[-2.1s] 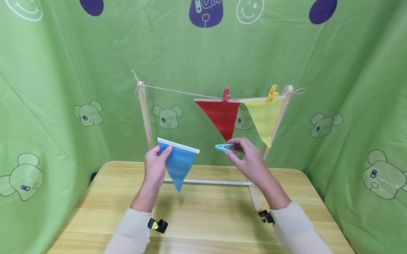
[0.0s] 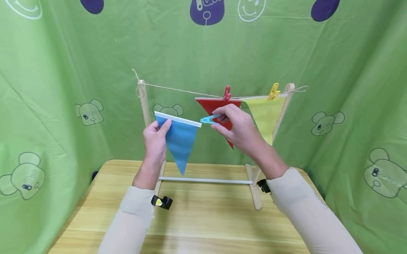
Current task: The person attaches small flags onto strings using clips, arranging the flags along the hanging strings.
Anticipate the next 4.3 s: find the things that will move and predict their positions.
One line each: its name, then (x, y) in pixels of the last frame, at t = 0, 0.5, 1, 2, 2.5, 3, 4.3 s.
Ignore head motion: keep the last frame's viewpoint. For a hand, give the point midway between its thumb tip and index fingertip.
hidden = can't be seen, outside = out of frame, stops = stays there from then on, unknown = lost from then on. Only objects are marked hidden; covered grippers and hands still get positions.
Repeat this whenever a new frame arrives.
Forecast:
blue triangular flag: (180, 137) (178, 131) (177, 127) (178, 119) (177, 116) stops
light blue clothespin: (209, 119) (205, 109) (198, 100) (192, 86) (189, 84) (188, 85) (187, 90)
left hand: (181, 119) (180, 114) (178, 109) (178, 100) (176, 98) (176, 96) (177, 93)
right hand: (223, 122) (219, 110) (211, 100) (205, 88) (201, 86) (201, 85) (199, 91)

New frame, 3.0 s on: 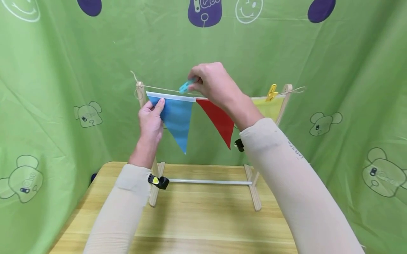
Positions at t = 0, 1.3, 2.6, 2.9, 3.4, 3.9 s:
light blue clothespin: (186, 86) (185, 92) (183, 92) stops
right hand: (199, 87) (197, 92) (195, 94) (193, 93) (191, 90) (191, 89)

